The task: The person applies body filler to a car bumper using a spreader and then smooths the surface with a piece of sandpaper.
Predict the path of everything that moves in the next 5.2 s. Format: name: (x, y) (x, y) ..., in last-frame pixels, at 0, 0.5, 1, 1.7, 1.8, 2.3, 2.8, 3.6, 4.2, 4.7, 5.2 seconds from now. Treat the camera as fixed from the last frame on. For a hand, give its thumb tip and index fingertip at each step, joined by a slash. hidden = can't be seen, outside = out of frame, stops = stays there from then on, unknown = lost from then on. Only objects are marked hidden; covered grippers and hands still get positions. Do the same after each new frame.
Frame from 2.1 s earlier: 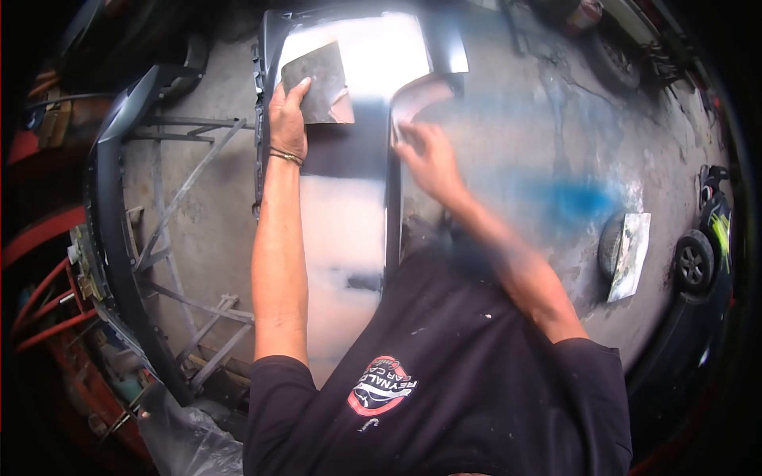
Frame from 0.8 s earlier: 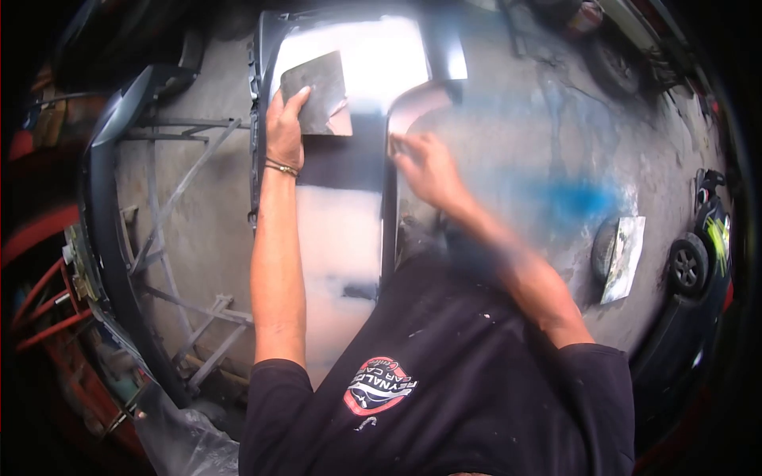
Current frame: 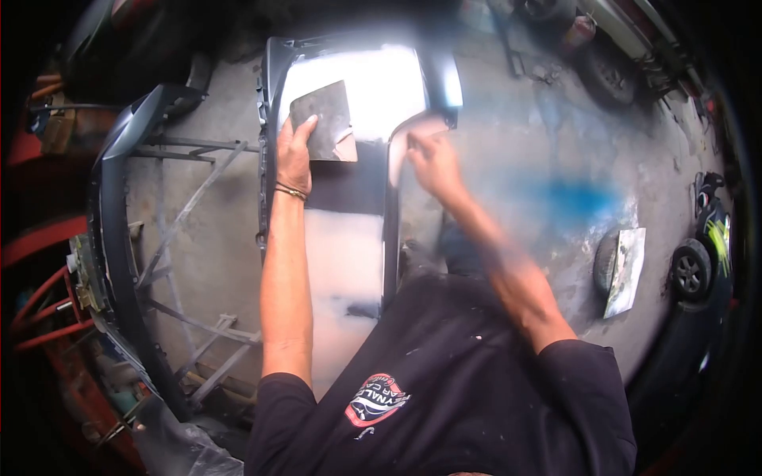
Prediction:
wide dark metal filler plate: (325, 123) (372, 158) (325, 188) (333, 223) (326, 227) (314, 272) (362, 359) (409, 431) (430, 418) outside outside
thin metal filler spreader: (412, 139) (442, 182) (468, 146) (443, 152) (440, 153) (424, 169) (428, 198) (434, 269) (391, 386) outside outside
left hand: (313, 118)/(313, 103) (362, 159)/(360, 141) (308, 192)/(317, 177) (311, 227)/(332, 220) (303, 233)/(325, 228) (294, 284)/(307, 267) (432, 308)/(417, 298) (412, 447)/(397, 436) (420, 435)/(409, 421) outside outside
right hand: (414, 151)/(414, 136) (451, 202)/(441, 171) (477, 140)/(467, 137) (435, 173)/(433, 156) (444, 163)/(439, 149) (436, 164)/(422, 158) (473, 277)/(447, 278) (463, 254)/(428, 255) (408, 378)/(406, 386) (361, 435)/(340, 421) (317, 368)/(315, 337)

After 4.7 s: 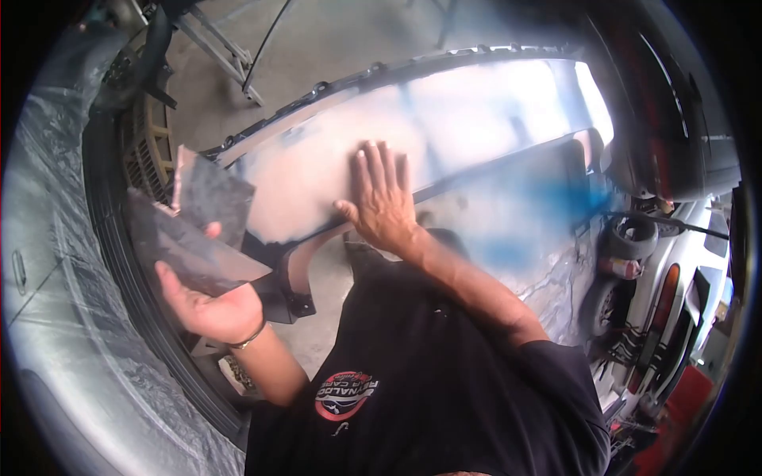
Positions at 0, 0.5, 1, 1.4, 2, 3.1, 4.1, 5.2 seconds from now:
wide dark metal filler plate: (193, 250) (176, 380) (173, 354) (261, 293) (220, 230) (227, 231) (224, 224) (222, 230)
thin metal filler spreader: (212, 196) (172, 342) (175, 318) (212, 263) (302, 163) (323, 193) (314, 147) (313, 145)
left hand: (162, 273)/(164, 227) (168, 392)/(158, 366) (162, 367)/(159, 340) (235, 301)/(237, 284) (201, 233)/(208, 221) (205, 232)/(212, 218) (206, 230)/(215, 217) (206, 234)/(213, 224)
right hand: (349, 194)/(373, 148) (443, 100)/(488, 92) (239, 228)/(267, 184) (291, 279)/(277, 278) (327, 169)/(299, 162) (343, 193)/(325, 192) (331, 158)/(301, 153) (333, 153)/(303, 140)

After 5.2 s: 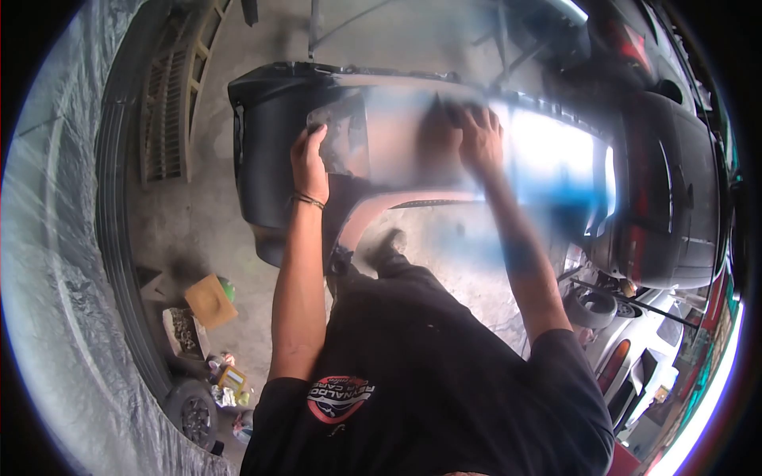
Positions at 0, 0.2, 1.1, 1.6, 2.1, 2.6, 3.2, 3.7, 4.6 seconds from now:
thin metal filler spreader: (458, 112) (459, 121) (476, 115) (469, 146) (475, 147) (457, 105) (479, 129) (476, 138) (484, 104)
right hand: (471, 127)/(454, 104) (471, 136)/(452, 118) (480, 124)/(458, 112) (482, 151)/(463, 140) (489, 153)/(467, 140) (469, 112)/(445, 98) (494, 146)/(472, 135) (491, 150)/(476, 137) (493, 113)/(477, 105)

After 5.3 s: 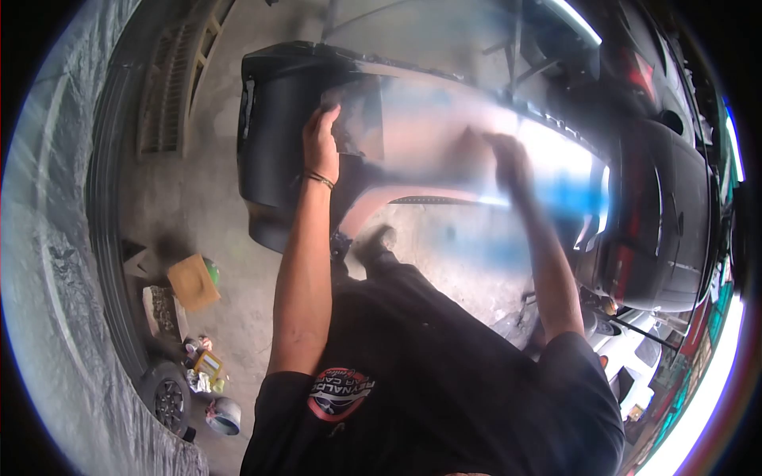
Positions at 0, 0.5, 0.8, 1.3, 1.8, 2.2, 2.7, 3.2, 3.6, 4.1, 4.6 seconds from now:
wide dark metal filler plate: (355, 117) (354, 116) (357, 117) (357, 119) (355, 118) (353, 120) (354, 120) (390, 287) (280, 392) (144, 340) (79, 202)
thin metal filler spreader: (483, 138) (491, 100) (478, 115) (492, 157) (471, 137) (488, 106) (505, 129) (429, 315) (323, 415) (240, 377) (150, 182)
left hand: (332, 108)/(340, 104) (335, 111)/(341, 105) (333, 108)/(342, 104) (334, 107)/(344, 105) (335, 113)/(344, 113) (335, 114)/(344, 111) (335, 110)/(348, 114) (382, 270)/(405, 268) (275, 375)/(283, 393) (126, 348)/(129, 313) (63, 207)/(78, 186)
right hand: (499, 150)/(489, 138) (496, 113)/(479, 96) (492, 125)/(470, 110) (503, 149)/(483, 135) (486, 145)/(470, 134) (496, 119)/(476, 108) (497, 133)/(486, 119) (426, 341)/(420, 320) (323, 427)/(316, 417) (241, 381)/(240, 352) (150, 186)/(158, 175)

